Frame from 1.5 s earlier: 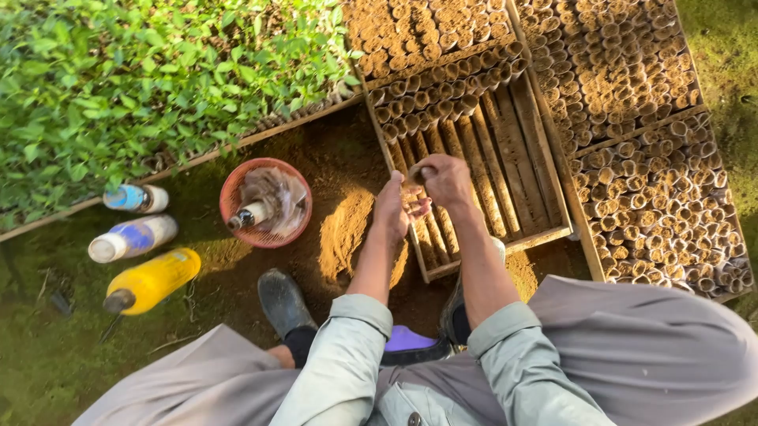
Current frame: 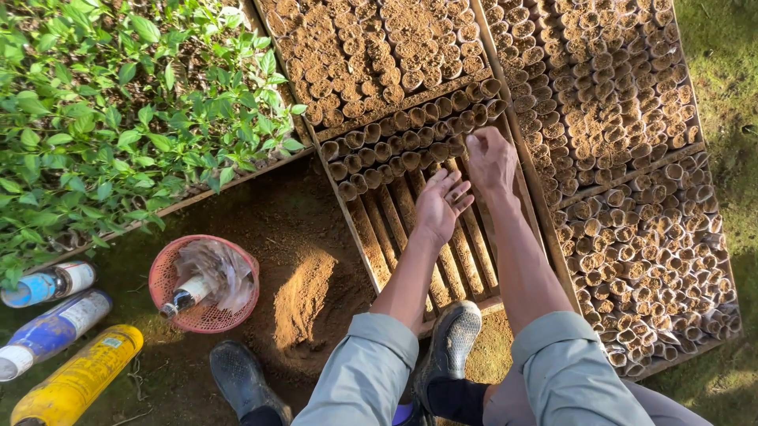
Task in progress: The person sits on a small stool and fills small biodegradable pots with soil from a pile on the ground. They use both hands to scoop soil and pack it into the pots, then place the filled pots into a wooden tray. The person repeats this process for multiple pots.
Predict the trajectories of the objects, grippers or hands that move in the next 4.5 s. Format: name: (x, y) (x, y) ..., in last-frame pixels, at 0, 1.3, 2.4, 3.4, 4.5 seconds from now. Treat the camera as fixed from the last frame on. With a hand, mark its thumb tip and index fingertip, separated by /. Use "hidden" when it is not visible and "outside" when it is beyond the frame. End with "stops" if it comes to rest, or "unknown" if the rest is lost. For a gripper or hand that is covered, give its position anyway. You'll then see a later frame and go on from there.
small soil-filled plastic pot: (473, 143) (445, 116) stops
small soil-filled plastic pot: hidden hidden hidden (284, 272) (309, 279)
left hand: (449, 179)/(444, 172) (254, 290)/(265, 286) (209, 296)/(218, 289) (281, 287)/(265, 277) (301, 283)/(309, 288)
right hand: (470, 138)/(472, 138) (300, 276)/(319, 286) (204, 241)/(209, 238) (297, 266)/(299, 270) (313, 271)/(319, 272)

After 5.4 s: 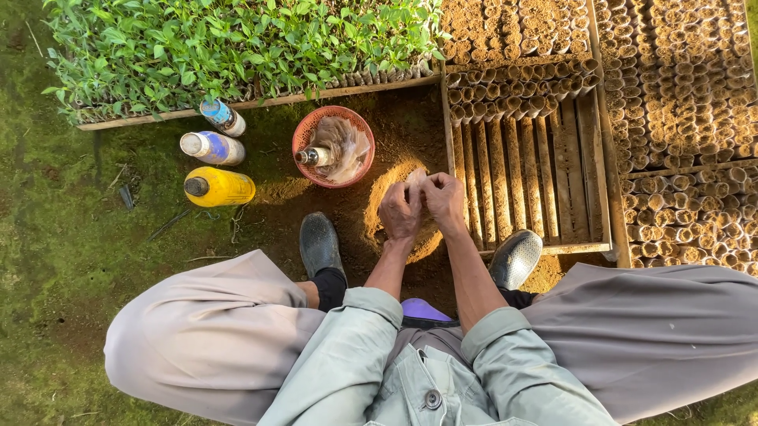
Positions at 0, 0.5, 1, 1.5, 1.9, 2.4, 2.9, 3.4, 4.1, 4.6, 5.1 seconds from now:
small soil-filled plastic pot: (416, 181) (417, 184) (416, 186) (415, 190) (400, 188) (400, 187) (415, 191) (418, 191) (424, 188) (418, 198) (413, 203)
left hand: (415, 183)/(413, 192) (414, 186)/(412, 190) (413, 183)/(416, 190) (409, 191)/(411, 195) (396, 190)/(397, 188) (394, 187)/(396, 188) (408, 191)/(408, 195) (413, 191)/(412, 196) (417, 189)/(418, 194) (417, 193)/(420, 196) (397, 201)/(400, 201)
right hand: (424, 183)/(423, 187) (421, 185)/(422, 182) (419, 185)/(422, 183) (419, 191)/(419, 189) (407, 211)/(407, 210) (417, 220)/(414, 213) (426, 189)/(421, 180) (429, 187)/(424, 179) (432, 185)/(426, 179) (423, 195)/(427, 195) (417, 198)/(422, 187)

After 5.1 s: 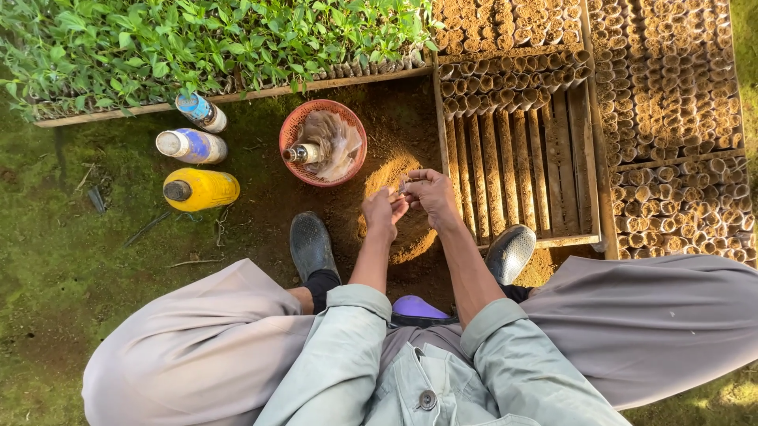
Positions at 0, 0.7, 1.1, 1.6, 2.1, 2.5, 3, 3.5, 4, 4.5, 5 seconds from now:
small soil-filled plastic pot: (400, 192) (402, 187) (387, 191) (384, 189) (399, 186) (398, 187) (399, 186) (399, 187) (399, 186) (398, 186) (398, 193)
left hand: (385, 189)/(387, 190) (389, 180)/(393, 176) (373, 180)/(381, 179) (368, 179)/(378, 177) (387, 176)/(392, 173) (388, 174)/(392, 177) stops
right hand: (406, 187)/(410, 175) (413, 180)/(417, 172) (389, 228)/(396, 218) (402, 226)/(397, 224) (405, 182)/(417, 191) (416, 183)/(417, 184) (414, 182)/(409, 176) (414, 183)/(407, 177) (414, 183)/(404, 176) (413, 186)/(402, 181) (405, 190)/(396, 189)

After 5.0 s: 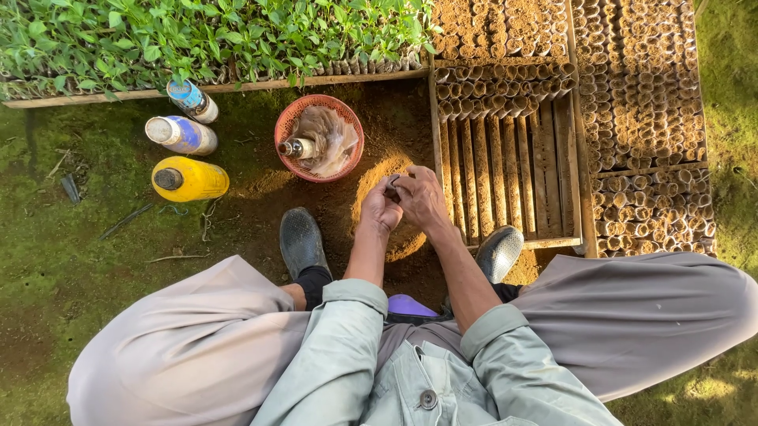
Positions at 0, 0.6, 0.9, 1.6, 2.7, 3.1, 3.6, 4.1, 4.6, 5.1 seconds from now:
small soil-filled plastic pot: (393, 189) (392, 182) (392, 173) (388, 175) (397, 175) (399, 174) (399, 174) (400, 175) (401, 174) (400, 180)
left hand: (383, 176)/(391, 176) (380, 176)/(390, 175) (377, 165)/(386, 162) (373, 166)/(383, 164) (385, 170)/(391, 168) (388, 169)/(392, 170) (388, 170)/(393, 172) (392, 169)/(397, 169) (393, 171)/(397, 167) (388, 174)/(398, 176)
right hand: (402, 186)/(393, 185) (408, 180)/(407, 171) (397, 206)/(398, 202) (408, 200)/(407, 195) (409, 167)/(402, 160) (410, 170)/(403, 163) (413, 171)/(402, 165) (409, 170)/(411, 160) (406, 176)/(409, 172) (405, 180)/(405, 175)

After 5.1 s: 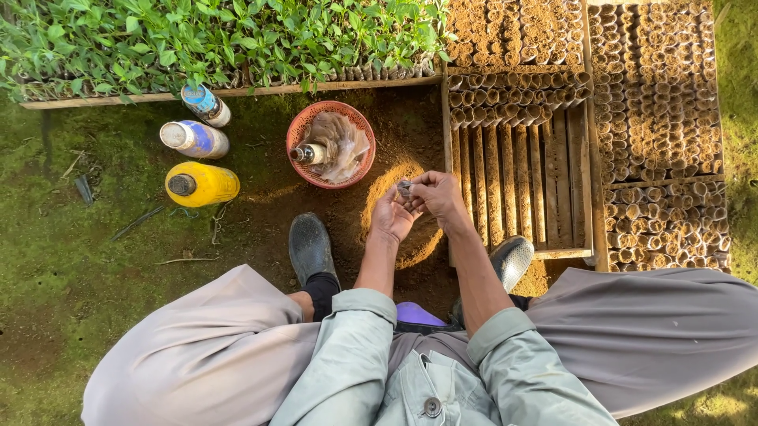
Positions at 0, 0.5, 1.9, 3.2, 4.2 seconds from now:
right hand: (411, 190)/(411, 184) (407, 187)/(414, 186) (433, 182)/(431, 179) (421, 182)/(414, 177) (410, 183)/(419, 173)

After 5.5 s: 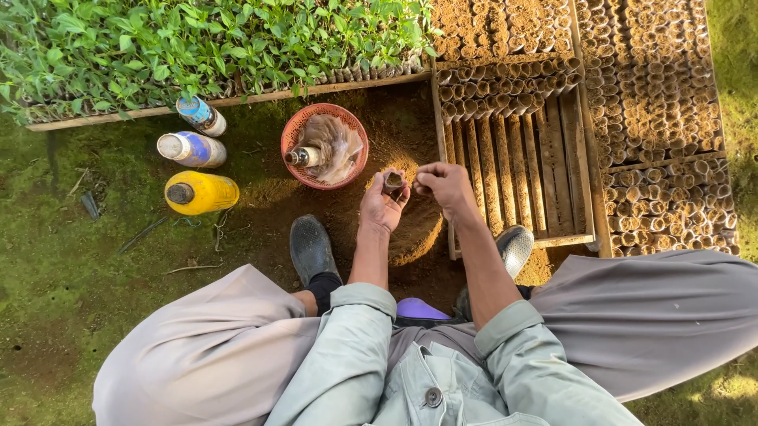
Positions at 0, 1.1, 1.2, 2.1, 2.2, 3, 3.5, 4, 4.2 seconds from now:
small soil-filled plastic pot: (393, 182) (408, 188) (406, 189) (394, 184) (394, 185) (398, 186) (387, 182) stops
left hand: (375, 173)/(390, 169) (394, 176)/(408, 173) (389, 177)/(404, 174) (379, 174)/(393, 169) (378, 176)/(392, 171) (384, 176)/(399, 173) (373, 172)/(382, 166) (371, 173)/(382, 171) (370, 173)/(382, 172)
right hand: (417, 176)/(414, 171) (408, 182)/(416, 173) (414, 177)/(422, 172) (402, 194)/(402, 198) (403, 195)/(401, 200) (407, 181)/(417, 176) (402, 203)/(411, 190) (389, 244)/(387, 236) (392, 239)/(390, 237)

